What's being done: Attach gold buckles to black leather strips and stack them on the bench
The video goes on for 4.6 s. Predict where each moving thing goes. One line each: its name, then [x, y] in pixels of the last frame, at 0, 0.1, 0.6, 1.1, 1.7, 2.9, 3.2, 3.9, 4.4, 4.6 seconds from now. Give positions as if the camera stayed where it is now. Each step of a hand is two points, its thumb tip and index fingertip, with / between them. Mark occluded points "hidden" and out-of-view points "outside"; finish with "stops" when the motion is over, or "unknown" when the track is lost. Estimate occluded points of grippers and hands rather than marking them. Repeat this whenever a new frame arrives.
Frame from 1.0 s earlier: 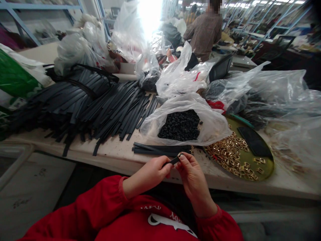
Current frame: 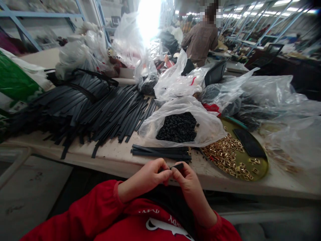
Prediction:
black leather strip: [177, 167] [176, 166] [170, 152] [166, 144] [171, 160] [173, 166] [172, 166] [173, 166] [165, 169] [165, 168]
small black keeper loop: hidden hidden hidden [173, 144] [176, 164] [177, 164] [176, 165] [176, 171] [176, 175] [171, 176]
left hand: [171, 171]/[167, 174] [172, 169]/[167, 171] [169, 154]/[169, 158] [171, 148]/[170, 149] [175, 167]/[172, 168] [170, 169]/[169, 174] [171, 168]/[173, 176] [170, 170]/[171, 163] [173, 171]/[168, 168] [171, 170]/[168, 168]
right hand: [172, 169]/[174, 171] [172, 167]/[172, 170] [181, 136]/[180, 138] [174, 145]/[173, 146] [177, 164]/[178, 166] [177, 166]/[178, 166] [176, 169]/[174, 164] [175, 168]/[171, 170] [176, 172]/[173, 171] [172, 174]/[175, 171]

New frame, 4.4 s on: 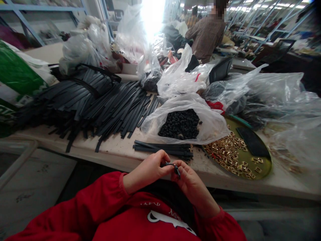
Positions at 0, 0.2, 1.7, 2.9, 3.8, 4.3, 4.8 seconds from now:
black leather strip: [167, 164] [166, 162] [173, 174] [170, 162] [153, 150] [153, 150] hidden
left hand: [174, 167]/[169, 164] [172, 166]/[169, 164] [174, 176]/[175, 178] [172, 174]/[167, 181] [127, 126]/[125, 126] [124, 132]/[125, 128] [158, 151]/[155, 153]
right hand: [178, 168]/[174, 166] [174, 170]/[176, 166] [175, 174]/[177, 176] [175, 170]/[172, 166] [184, 147]/[186, 145] [171, 158]/[170, 157] [163, 152]/[164, 154]

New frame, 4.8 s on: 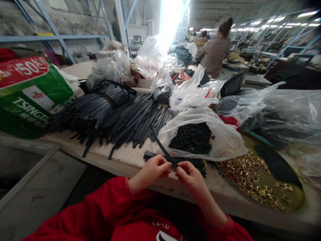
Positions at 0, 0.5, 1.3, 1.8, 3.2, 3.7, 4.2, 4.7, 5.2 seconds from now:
black leather strip: [165, 151] [143, 142] [168, 174] [181, 172] [186, 181] [192, 174] [193, 168] [184, 171] [185, 174]
small gold buckle: hidden hidden hidden hidden hidden hidden [221, 166] [192, 175] [189, 173]
small black keeper loop: hidden hidden [195, 157] [195, 165] hidden hidden hidden hidden hidden
left hand: [170, 164]/[167, 166] [175, 152]/[173, 155] [180, 167]/[185, 168] [182, 174]/[186, 176] [186, 184]/[185, 192] [194, 172]/[191, 176] [197, 172]/[194, 175] [188, 177]/[186, 178] [184, 177]/[180, 183]
right hand: [175, 166]/[176, 168] [197, 143]/[197, 144] [196, 157]/[198, 157] [198, 164]/[199, 165] [191, 182]/[190, 179] [227, 167]/[228, 166] [224, 166]/[221, 171] [193, 179]/[190, 183] [193, 176]/[193, 173]

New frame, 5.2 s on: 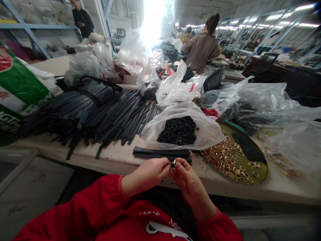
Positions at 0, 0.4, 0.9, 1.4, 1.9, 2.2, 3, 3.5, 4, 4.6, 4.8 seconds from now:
black leather strip: [171, 164] [172, 166] [173, 167] [173, 168] [170, 153] [168, 148] [167, 164] [168, 166] [163, 165] [164, 170] [166, 171]
small gold buckle: [174, 162] [179, 161] [170, 168] [168, 166] hidden hidden hidden hidden [168, 164] [175, 171] [180, 168]
small black keeper loop: hidden hidden hidden hidden hidden [179, 136] [173, 162] [174, 164] [171, 168] [170, 176] [171, 173]
left hand: [170, 166]/[167, 173] [170, 170]/[167, 177] [170, 171]/[168, 175] [171, 170]/[168, 170] [169, 155]/[170, 158] [168, 149]/[167, 152] [167, 166]/[169, 169] [169, 170]/[173, 168] [167, 166]/[165, 164] [170, 172]/[167, 170] [170, 175]/[171, 173]
right hand: [178, 164]/[178, 162] [180, 163]/[181, 161] [176, 166]/[173, 171] [172, 170]/[172, 173] [182, 139]/[183, 139] [180, 137]/[180, 138] [175, 162]/[175, 165] [174, 166]/[174, 164] [180, 163]/[175, 165] [172, 173]/[175, 176] [174, 167]/[177, 166]

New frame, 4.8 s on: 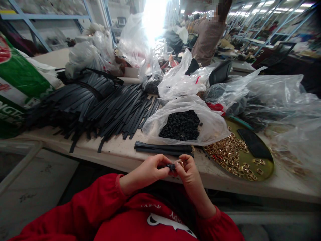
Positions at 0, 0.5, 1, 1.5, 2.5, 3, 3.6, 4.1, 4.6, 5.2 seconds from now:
black leather strip: [167, 166] [170, 171] [169, 176] [170, 177] [171, 173] [167, 145] [162, 146] hidden hidden hidden
black leather strip: hidden hidden hidden hidden hidden hidden [141, 117] [138, 146] [145, 161] [148, 158]
small black keeper loop: [172, 167] [172, 171] [170, 177] [171, 178] [171, 173] hidden hidden hidden hidden hidden
left hand: [171, 170]/[172, 167] [173, 173]/[173, 169] [170, 179]/[176, 173] [171, 180]/[166, 191] [172, 176]/[167, 186] [162, 145]/[160, 144] [143, 120]/[141, 120] [156, 152]/[157, 156] [163, 146]/[164, 151] [162, 142]/[165, 143]
right hand: [175, 162]/[179, 161] [175, 167]/[177, 170] [173, 176]/[174, 178] [174, 178]/[172, 175] [176, 175]/[172, 172] [186, 147]/[187, 147] [185, 149]/[187, 144] [172, 152]/[171, 153] [181, 132]/[178, 136] [180, 134]/[180, 134]

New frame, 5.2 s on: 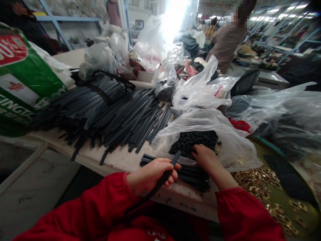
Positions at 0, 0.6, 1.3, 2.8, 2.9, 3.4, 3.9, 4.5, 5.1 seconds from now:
black leather strip: [157, 187] [185, 169] [182, 183] [218, 209] [218, 222] [207, 202] [173, 197] [193, 198] [190, 181]
small black keeper loop: hidden [196, 166] [191, 184] hidden hidden hidden hidden hidden hidden
left hand: [175, 168]/[179, 168] [183, 176]/[185, 179] [179, 188]/[177, 196] outside/[189, 234] outside [187, 212]/[185, 216] [140, 200]/[136, 202] [191, 205]/[186, 212] [190, 186]/[184, 195]
right hand: [194, 153]/[194, 153] [200, 168]/[197, 162] [194, 186]/[192, 184] [200, 227]/[196, 220] [202, 230]/[198, 215] [189, 207]/[184, 198] [206, 193]/[202, 187] [205, 190]/[202, 194] [244, 174]/[243, 173]

